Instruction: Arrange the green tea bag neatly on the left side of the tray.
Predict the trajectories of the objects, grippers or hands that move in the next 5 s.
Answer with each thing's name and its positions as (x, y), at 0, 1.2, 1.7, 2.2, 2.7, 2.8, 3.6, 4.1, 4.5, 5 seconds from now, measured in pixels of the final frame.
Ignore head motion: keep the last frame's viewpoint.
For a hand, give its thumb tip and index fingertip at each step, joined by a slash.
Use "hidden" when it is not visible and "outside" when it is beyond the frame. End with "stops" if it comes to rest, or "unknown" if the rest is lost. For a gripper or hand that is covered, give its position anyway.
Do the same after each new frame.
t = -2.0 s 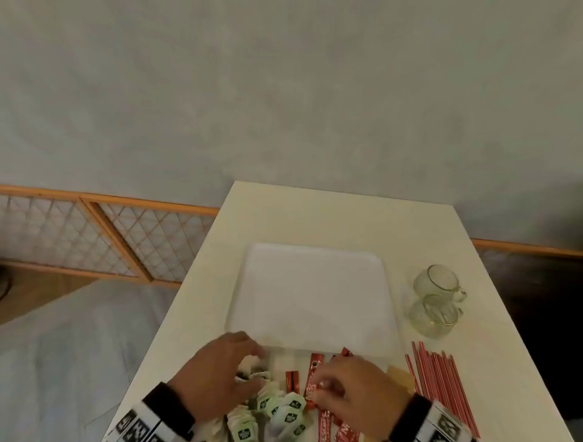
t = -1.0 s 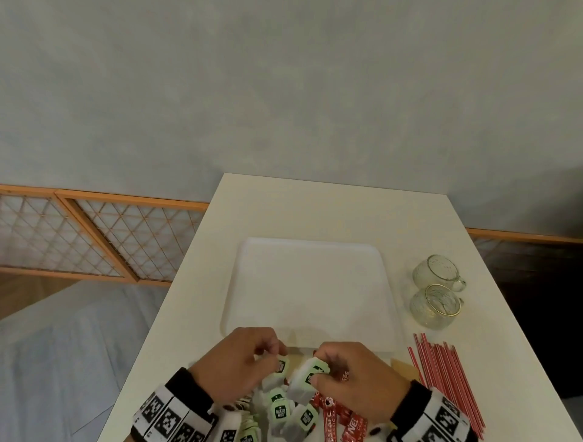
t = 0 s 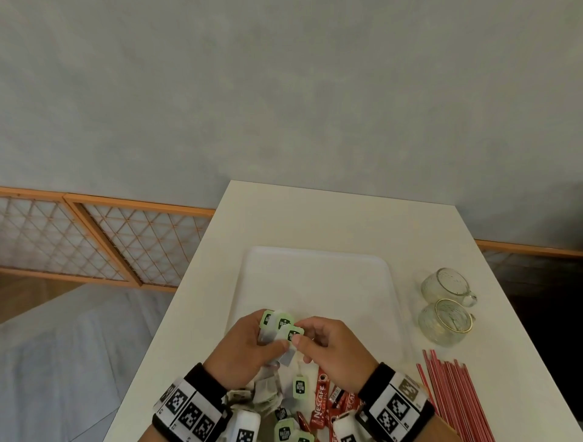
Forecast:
green-tagged tea bag: (288, 344) (257, 250) (251, 247) (258, 240) stops
green-tagged tea bag: (279, 326) (247, 278) (250, 277) (260, 266) (273, 243) stops
green-tagged tea bag: (266, 324) (236, 274) (236, 274) (245, 274) (247, 264) (249, 262) (250, 252) (259, 259) stops
left hand: (288, 342)/(288, 328) (244, 284)/(249, 281) (246, 281)/(248, 279) (254, 274)/(255, 279) (255, 269)/(253, 268) (255, 267)/(253, 265) (248, 261)/(252, 254) (257, 258)/(260, 242) (258, 257)/(258, 249) (261, 254)/(265, 258)
right hand: (295, 336)/(290, 334) (259, 252)/(262, 251) (250, 244)/(261, 242) (261, 260)/(267, 264) (268, 250)/(284, 254) (268, 253)/(284, 256) (268, 249)/(283, 251) (262, 255)/(262, 252) (271, 255)/(268, 256) (268, 262)/(265, 260)

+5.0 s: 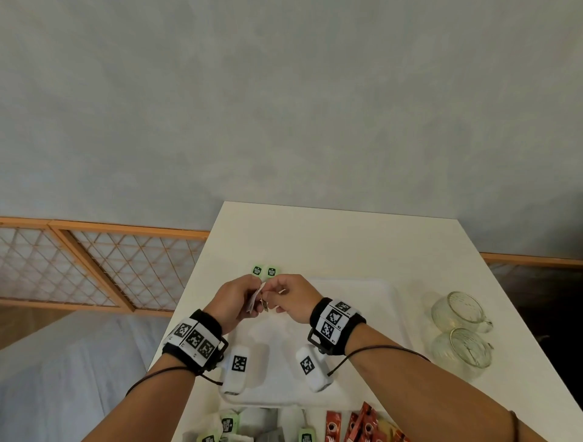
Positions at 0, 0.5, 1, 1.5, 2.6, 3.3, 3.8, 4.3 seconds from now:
green-tagged tea bag: (257, 297) (264, 296) (273, 295) (286, 280) (280, 276) stops
green-tagged tea bag: hidden hidden hidden hidden hidden (294, 428) (305, 439) (314, 405)
green-tagged tea bag: hidden hidden hidden hidden hidden hidden outside (274, 402)
left hand: (258, 287)/(262, 292) (262, 286)/(268, 290) (271, 292)/(277, 295) (257, 280)/(261, 276) (258, 285)/(263, 281) outside/(264, 429) outside/(255, 435) (273, 385)/(267, 392)
right hand: (265, 295)/(263, 294) (275, 292)/(275, 285) (278, 283)/(281, 280) (292, 281)/(295, 290) (284, 276)/(293, 269) (301, 436)/(284, 406) outside/(296, 414) (310, 412)/(311, 405)

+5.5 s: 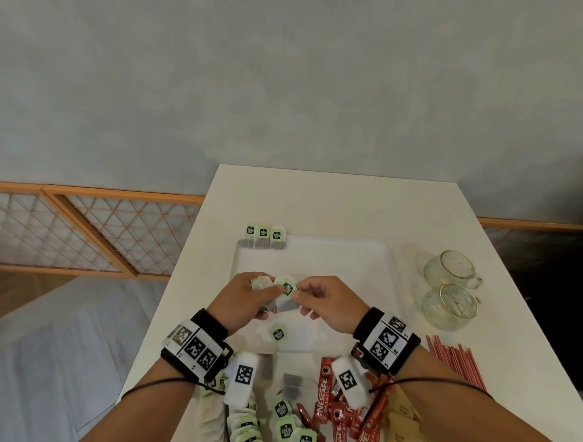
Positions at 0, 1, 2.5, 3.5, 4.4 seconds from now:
green-tagged tea bag: (287, 295) (256, 249) (246, 242) stops
green-tagged tea bag: (268, 303) (247, 289) (252, 278) (263, 285) (269, 271)
green-tagged tea bag: (261, 283) (240, 280) (233, 261) (252, 266) (242, 264)
green-tagged tea bag: hidden (231, 281) (222, 264) (239, 268) hidden
left hand: (282, 286)/(282, 291) (249, 299)/(249, 287) (252, 268)/(250, 267) (264, 272)/(265, 276) (258, 270)/(258, 265)
right hand: (294, 294)/(292, 298) (260, 249)/(272, 259) (263, 301)/(270, 303) (278, 264)/(272, 269) (278, 266)/(278, 268)

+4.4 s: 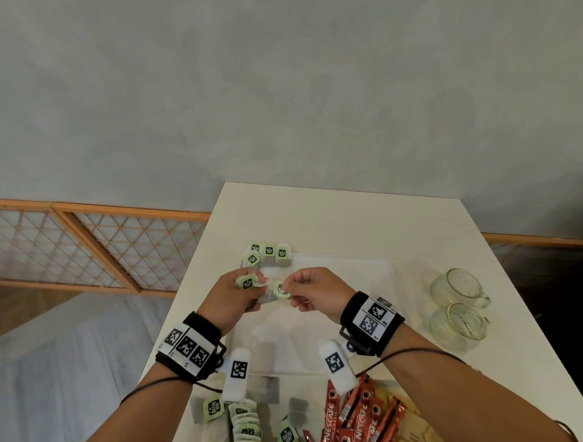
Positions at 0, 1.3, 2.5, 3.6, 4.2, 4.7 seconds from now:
green-tagged tea bag: (274, 291) (272, 267) stops
green-tagged tea bag: (248, 283) (235, 277) (265, 287) (284, 260) stops
green-tagged tea bag: hidden hidden (249, 287) (259, 271) (259, 279) (263, 285)
left hand: (264, 289)/(263, 284) (247, 289)/(250, 274) (270, 293)/(265, 280) (271, 277)/(270, 275) (266, 292)/(270, 275) (265, 293)/(274, 277)
right hand: (284, 286)/(283, 288) (276, 269)/(279, 276) (267, 280)/(268, 285) (286, 264)/(292, 266) (292, 258)/(295, 258) (268, 271)/(267, 269)

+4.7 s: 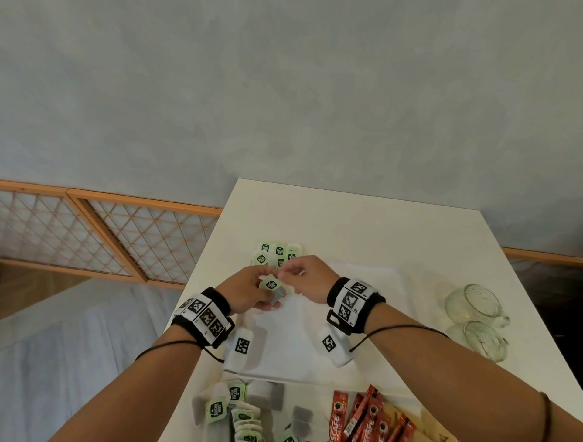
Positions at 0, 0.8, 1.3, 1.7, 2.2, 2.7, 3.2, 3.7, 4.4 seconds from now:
green-tagged tea bag: (272, 287) (268, 268) (258, 270) stops
green-tagged tea bag: hidden hidden hidden (300, 420) (303, 433) (316, 421) (319, 361) (315, 341) (304, 329)
green-tagged tea bag: hidden hidden hidden hidden (249, 425) (270, 427) (284, 373) (282, 338) (285, 316)
green-tagged tea bag: hidden hidden hidden hidden hidden (263, 401) (271, 370) (272, 344) (273, 315)
left hand: (274, 296)/(284, 280) (255, 299)/(250, 298) (247, 323)/(241, 324) (267, 394)/(258, 378) outside/(251, 416) (271, 404)/(260, 401) (277, 352)/(281, 363) (278, 327)/(293, 336) (303, 332)/(302, 313)
right hand: (279, 273)/(277, 271) (273, 274)/(281, 285) (257, 276)/(272, 282) (265, 320)/(275, 327) (305, 429)/(287, 420) (309, 430)/(307, 418) (311, 358)/(318, 354) (306, 346)/(311, 339) (311, 316)/(310, 309)

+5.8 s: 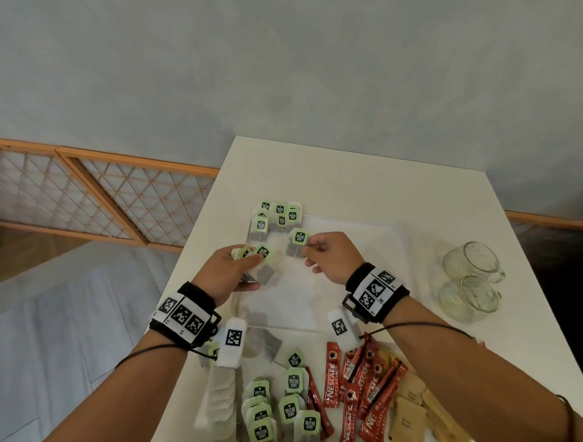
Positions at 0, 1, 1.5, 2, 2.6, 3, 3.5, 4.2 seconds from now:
green-tagged tea bag: (297, 242) (275, 227) stops
green-tagged tea bag: (262, 262) (269, 267) (281, 275) (284, 273) (283, 283) (295, 242) (293, 231) (292, 229)
green-tagged tea bag: (243, 255) (248, 258) (259, 266) (260, 264) (261, 263) (254, 255) (267, 247) (260, 237)
left hand: (262, 256)/(262, 256) (266, 260)/(265, 263) (276, 281)/(280, 269) (278, 271)/(277, 271) (278, 266)/(277, 265) (268, 257)/(269, 253) (279, 255)/(278, 245) (271, 246)/(271, 238)
right hand: (305, 248)/(299, 248) (278, 232)/(288, 245) (288, 260)/(285, 264) (289, 268)/(291, 270) (285, 280)/(288, 285) (297, 242)/(307, 254) (290, 231)/(301, 238) (289, 229)/(299, 235)

